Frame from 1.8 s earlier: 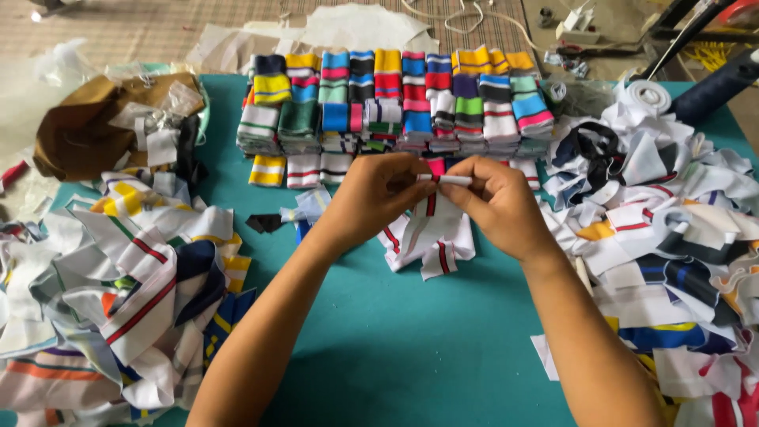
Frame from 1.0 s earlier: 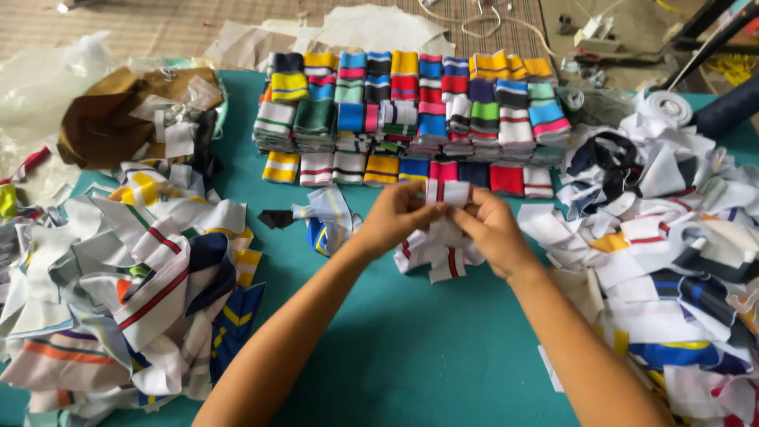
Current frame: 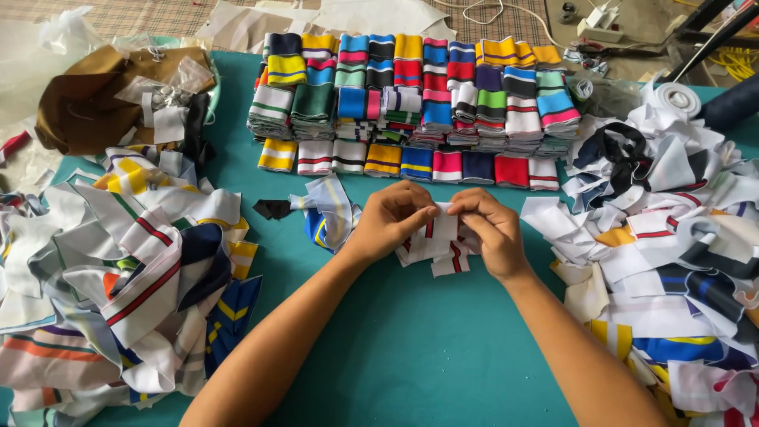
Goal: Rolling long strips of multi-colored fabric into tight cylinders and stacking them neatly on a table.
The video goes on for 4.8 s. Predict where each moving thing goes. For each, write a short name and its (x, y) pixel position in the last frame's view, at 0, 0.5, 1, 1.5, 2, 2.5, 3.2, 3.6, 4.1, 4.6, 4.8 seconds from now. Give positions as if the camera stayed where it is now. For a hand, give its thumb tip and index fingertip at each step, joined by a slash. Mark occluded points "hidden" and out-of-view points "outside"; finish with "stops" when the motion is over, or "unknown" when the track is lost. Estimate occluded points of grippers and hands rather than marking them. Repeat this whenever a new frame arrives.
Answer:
white fabric strip with red stripe: (440, 231) (438, 234) (435, 227) (433, 236) (435, 228) (436, 223) (437, 221) (440, 228) (440, 228) (448, 221) (460, 223)
left hand: (436, 212)/(439, 211) (436, 224)/(439, 212) (432, 201)/(433, 203) (438, 207)/(438, 204) (436, 203)/(437, 207) (448, 218)/(446, 206) (420, 204)/(431, 209) (443, 216)/(443, 205) (438, 207)/(437, 205) (444, 215)/(447, 198) (459, 271)/(465, 279)
right hand: (465, 214)/(451, 213) (448, 210)/(443, 214) (451, 206)/(443, 205) (442, 210)/(440, 221) (447, 206)/(442, 224) (442, 208)/(442, 217) (451, 212)/(444, 216) (462, 216)/(446, 189) (455, 207)/(446, 213) (462, 206)/(459, 205) (493, 185)/(492, 184)

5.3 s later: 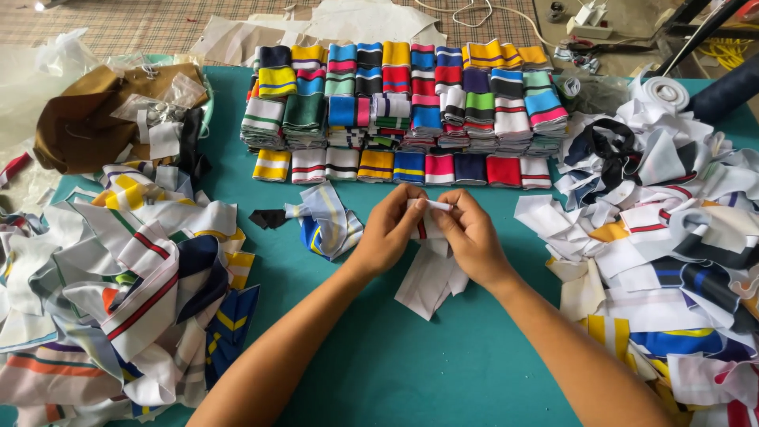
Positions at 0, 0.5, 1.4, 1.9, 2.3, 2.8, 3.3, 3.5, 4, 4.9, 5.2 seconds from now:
left hand: (422, 201)/(431, 204) (423, 206)/(431, 206) (437, 227)/(433, 219) (436, 230)/(436, 226) (408, 209)/(430, 217) (431, 217)/(434, 210) (429, 216)/(430, 217) (442, 222)/(439, 220) (437, 225)/(435, 214) (435, 224)/(437, 199) (431, 216)/(428, 223)
right hand: (435, 209)/(433, 210) (437, 209)/(432, 214) (448, 212)/(442, 213) (441, 229)/(440, 222) (455, 224)/(440, 224) (446, 216)/(439, 221) (438, 225)/(433, 235) (446, 215)/(441, 229) (441, 218)/(438, 218) (452, 219)/(445, 217) (434, 226)/(431, 229)

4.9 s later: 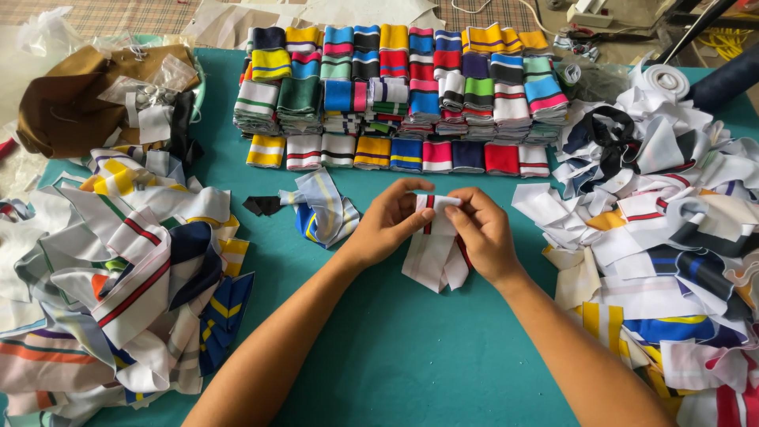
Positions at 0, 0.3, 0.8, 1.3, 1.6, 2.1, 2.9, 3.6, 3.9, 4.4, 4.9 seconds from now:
white fabric strip with red stripe: (435, 231) (430, 228) (436, 223) (435, 229) (436, 228) (435, 235) (441, 220) (444, 225) (426, 210) (410, 229) (432, 241)
left hand: (434, 213)/(436, 187) (430, 204)/(427, 212) (431, 208)/(435, 204) (432, 208)/(434, 199) (433, 206)/(433, 188) (428, 211)/(437, 206) (443, 218)/(441, 211) (439, 221)/(440, 214) (411, 193)/(411, 184) (410, 191)/(409, 183) (432, 215)/(439, 191)
right hand: (451, 208)/(444, 206) (433, 214)/(430, 217) (443, 211)/(438, 209) (454, 211)/(438, 189) (445, 210)/(437, 207) (449, 208)/(442, 216) (449, 205)/(446, 205) (454, 213)/(447, 194) (422, 250)/(417, 243) (436, 234)/(444, 192) (448, 207)/(442, 217)

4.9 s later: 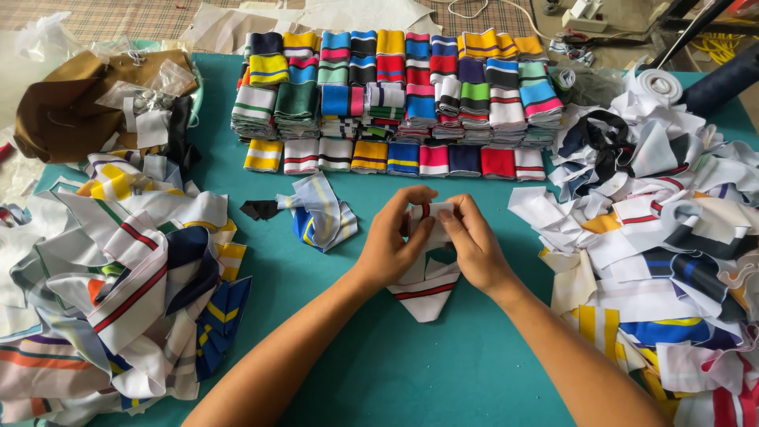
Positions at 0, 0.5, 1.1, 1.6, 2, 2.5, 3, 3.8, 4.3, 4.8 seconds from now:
white fabric strip with red stripe: (429, 243) (430, 236) (426, 235) (427, 241) (433, 239) (431, 237) (431, 231) (436, 239) (458, 234) (455, 235)
left hand: (429, 217)/(436, 194) (431, 209)/(431, 206) (426, 217)/(425, 217) (431, 218)/(430, 206) (435, 211)/(432, 208) (433, 211)/(431, 212) (439, 214)/(436, 211) (438, 220)/(439, 206) (442, 295)/(452, 285) (454, 259)/(466, 235)
right hand: (445, 209)/(439, 220) (436, 214)/(431, 212) (443, 220)/(436, 212) (448, 214)/(435, 203) (445, 212)/(436, 196) (441, 214)/(436, 215) (434, 216)/(437, 212) (447, 220)/(443, 197) (475, 197)/(476, 190) (473, 202)/(474, 196)

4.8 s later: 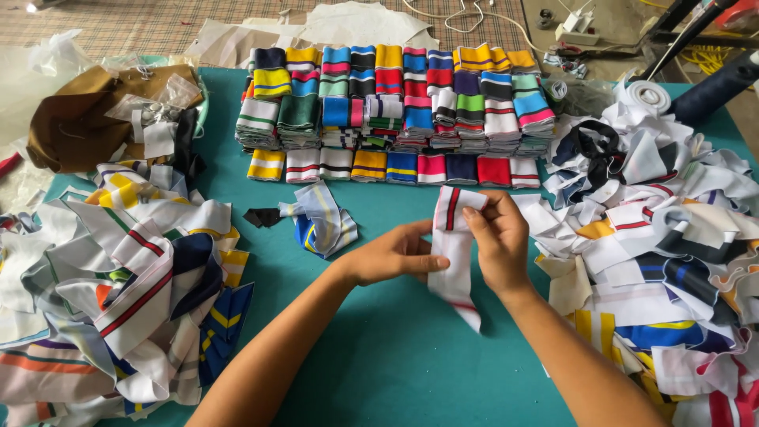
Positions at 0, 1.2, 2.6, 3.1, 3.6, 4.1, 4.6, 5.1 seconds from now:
white fabric strip with red stripe: (453, 241) (433, 251) (436, 249) (437, 241) (437, 251) (430, 254) (427, 252) (431, 246)
left hand: (452, 265)/(464, 241) (431, 210)/(421, 233) (437, 231)/(431, 233) (439, 228)/(436, 223) (426, 224)/(440, 225) (426, 218)/(431, 216) (422, 215)/(422, 216) (431, 224)/(427, 215)
right hand: (470, 209)/(471, 203) (435, 222)/(430, 234) (441, 217)/(436, 219) (437, 227)/(436, 219) (458, 220)/(442, 215) (436, 229)/(429, 227) (431, 225)/(422, 228) (444, 216)/(434, 221)

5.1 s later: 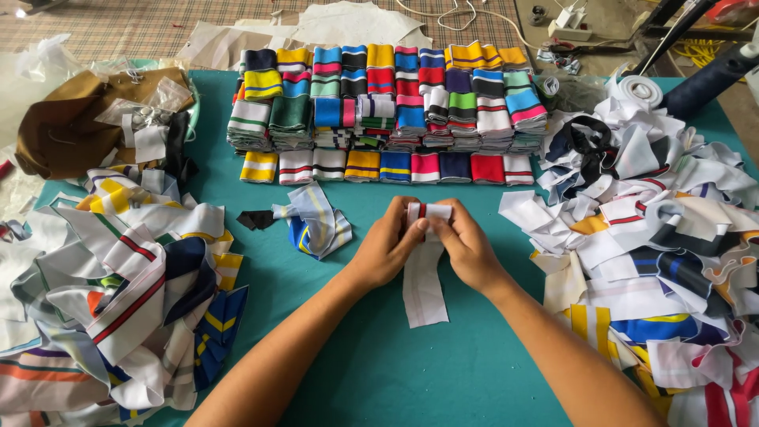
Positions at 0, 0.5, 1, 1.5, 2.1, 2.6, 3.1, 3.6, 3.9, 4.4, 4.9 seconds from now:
white fabric strip with red stripe: (425, 244) (424, 233) (424, 237) (424, 236) (427, 234) (425, 236) (424, 235) (428, 222) (427, 233) (424, 232) (427, 219)
left hand: (424, 222)/(421, 214) (430, 225)/(428, 212) (402, 212)/(424, 213) (424, 229)/(425, 204) (428, 224)/(426, 217) (420, 214)/(420, 220) (421, 218)/(422, 218) (427, 230)/(426, 218) (410, 220)/(419, 214) (425, 228)/(424, 200) (426, 225)/(427, 216)
right hand: (437, 214)/(427, 219) (432, 215)/(429, 210) (449, 219)/(433, 208) (432, 217)/(426, 212) (433, 214)/(427, 219) (433, 216)/(432, 236) (423, 226)/(424, 230) (431, 223)/(426, 215) (440, 223)/(431, 218) (431, 227)/(425, 217) (428, 227)/(427, 212)

